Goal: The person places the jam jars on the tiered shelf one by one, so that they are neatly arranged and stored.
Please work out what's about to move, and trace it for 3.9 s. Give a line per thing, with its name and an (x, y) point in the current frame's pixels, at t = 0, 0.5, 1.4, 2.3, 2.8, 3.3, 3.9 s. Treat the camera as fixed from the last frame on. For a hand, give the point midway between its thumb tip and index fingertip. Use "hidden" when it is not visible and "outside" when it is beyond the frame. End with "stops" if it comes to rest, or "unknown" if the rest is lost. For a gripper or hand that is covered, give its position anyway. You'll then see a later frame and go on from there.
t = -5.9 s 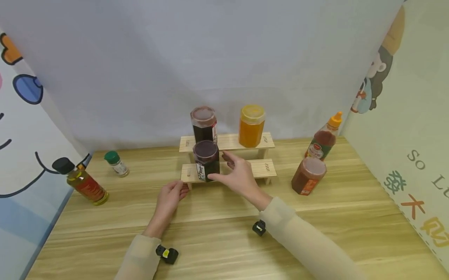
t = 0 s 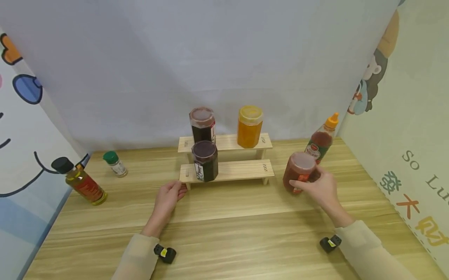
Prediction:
red jam jar with orange label: (299, 173) (288, 167) (261, 159) (255, 158) stops
right hand: (289, 171) (280, 167) (254, 160) (248, 159) (251, 159) (255, 164) (261, 166)

